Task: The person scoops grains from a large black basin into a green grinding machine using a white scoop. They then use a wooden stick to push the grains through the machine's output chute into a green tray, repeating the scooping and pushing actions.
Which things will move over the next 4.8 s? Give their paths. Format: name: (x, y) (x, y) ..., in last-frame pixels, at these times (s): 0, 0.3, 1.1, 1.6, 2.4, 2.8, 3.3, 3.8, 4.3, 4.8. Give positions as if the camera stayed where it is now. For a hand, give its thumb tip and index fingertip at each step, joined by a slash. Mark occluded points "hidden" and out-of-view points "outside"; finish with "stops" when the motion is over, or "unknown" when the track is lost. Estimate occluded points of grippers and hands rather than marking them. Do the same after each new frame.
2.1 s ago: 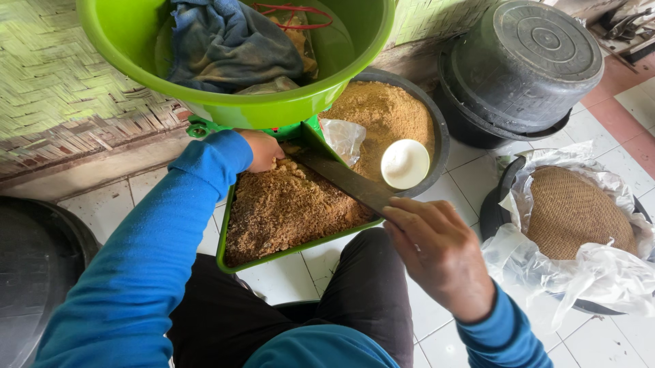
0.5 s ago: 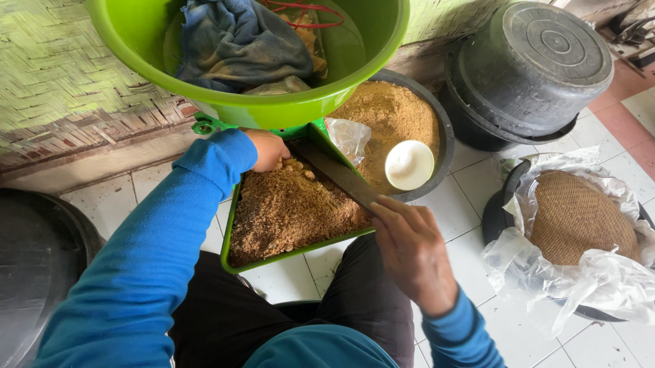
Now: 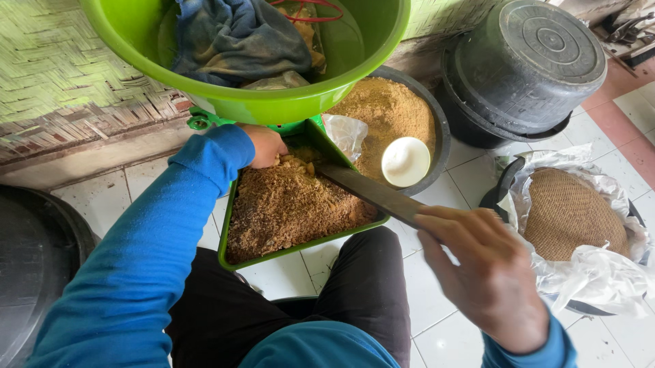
flat dark wooden stick: (377, 194) (353, 185) (330, 172) (333, 173) (375, 194) (355, 189) (349, 190) (328, 172) stops
right hand: (419, 234)/(422, 219) (381, 232)/(383, 216) (350, 208)/(349, 193) (355, 212)/(354, 198) (407, 228)/(414, 216) (386, 232)/(391, 219) (376, 238)/(381, 226) (349, 213)/(349, 200) (342, 207)/(340, 193) (341, 207)/(340, 193)

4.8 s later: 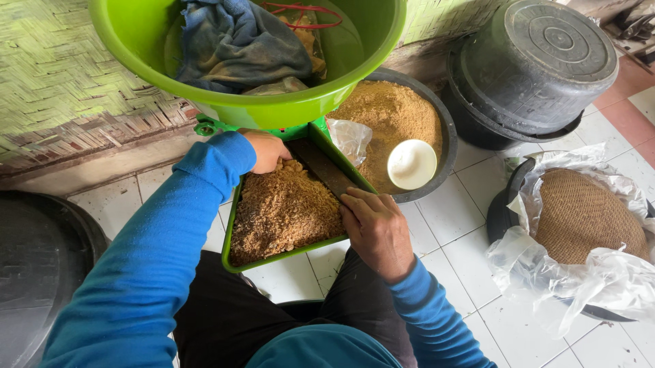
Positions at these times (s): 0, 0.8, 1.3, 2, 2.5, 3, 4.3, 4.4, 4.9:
flat dark wooden stick: (329, 173) (328, 174) (328, 171) (341, 179) (329, 174) (371, 189) (353, 190) (344, 185) (330, 177)
right hand: (344, 209)/(343, 196) (343, 208)/(345, 197) (342, 207)/(345, 194) (359, 217)/(364, 206) (347, 209)/(348, 192) (416, 223)/(423, 215) (382, 231)/(388, 217) (374, 230)/(379, 217) (351, 218)/(356, 206)

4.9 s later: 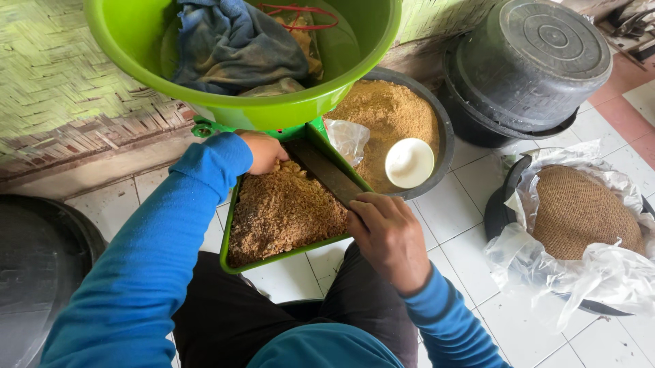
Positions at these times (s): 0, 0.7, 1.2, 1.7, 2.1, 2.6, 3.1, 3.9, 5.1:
flat dark wooden stick: (329, 176) (328, 173) (332, 178) (394, 196) (391, 201) (358, 191) (346, 188) (340, 181) (381, 191)
right hand: (350, 217)/(355, 205) (348, 212)/(346, 197) (356, 214)/(357, 200) (448, 224)/(459, 217) (431, 230)/(437, 219) (395, 233)/(400, 221) (374, 229)/(380, 218) (364, 222)/(370, 211) (424, 216)/(435, 211)

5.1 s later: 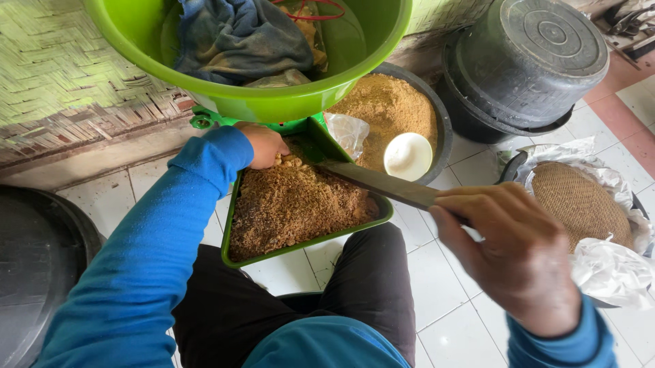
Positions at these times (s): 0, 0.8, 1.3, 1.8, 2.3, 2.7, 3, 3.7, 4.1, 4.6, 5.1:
flat dark wooden stick: (389, 186) (366, 188) (354, 182) (358, 193) (357, 188) (367, 198) (357, 185) (345, 187) (335, 181) (326, 176) (335, 181)
left hand: (265, 156)/(289, 153) (262, 156)/(288, 154) (264, 157)/(287, 154) (262, 158)/(285, 155) (292, 159)/(270, 163) (293, 159)/(268, 167) (292, 156)/(272, 167) (285, 154)/(261, 165) (284, 153)/(272, 166) (282, 157)/(280, 159) (282, 156)/(276, 163)
right hand: (432, 211)/(444, 207) (410, 226)/(422, 219) (391, 221)/(399, 214) (385, 232)/(409, 221) (388, 222)/(408, 216) (396, 232)/(423, 225) (386, 225)/(413, 206) (370, 229)/(401, 218) (363, 222)/(385, 211) (344, 210)/(361, 195) (364, 212)/(381, 202)

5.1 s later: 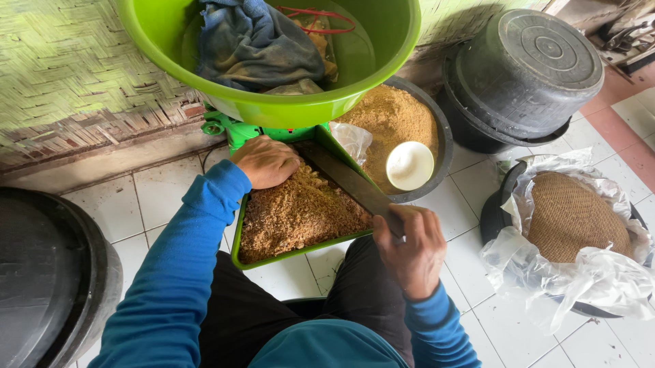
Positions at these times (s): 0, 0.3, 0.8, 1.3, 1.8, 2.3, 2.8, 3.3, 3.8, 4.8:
flat dark wooden stick: (349, 184) (346, 178) (350, 184) (365, 188) (343, 177) (346, 178) (370, 187) (392, 195) (437, 211) (368, 188)
right hand: (376, 214)/(393, 205) (370, 215)/(386, 202) (375, 216)/(390, 202) (395, 223)/(413, 216) (359, 210)/(369, 194) (363, 213)/(373, 195) (400, 223)/(412, 207) (430, 227)/(445, 217) (483, 246)/(504, 228) (396, 229)/(404, 213)

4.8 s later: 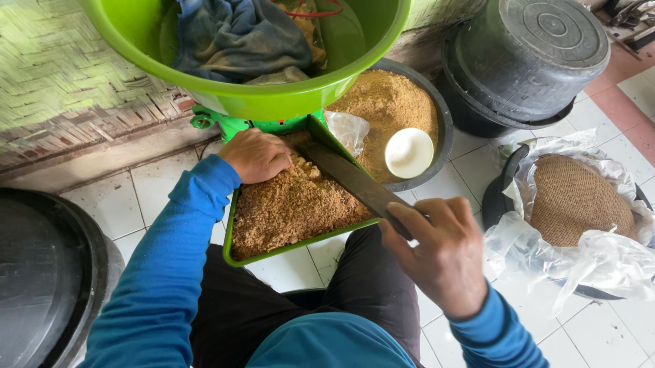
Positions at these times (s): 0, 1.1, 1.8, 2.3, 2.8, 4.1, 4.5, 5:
flat dark wooden stick: (355, 183) (401, 197) (402, 209) (376, 197) (360, 189) (334, 175) (326, 173) (337, 174)
right hand: (385, 225)/(393, 208) (455, 236)/(463, 216) (454, 246)/(461, 223) (412, 234)/(419, 215) (393, 227)/(401, 211) (354, 216)/(359, 197) (350, 216)/(353, 197) (364, 212)/(368, 193)

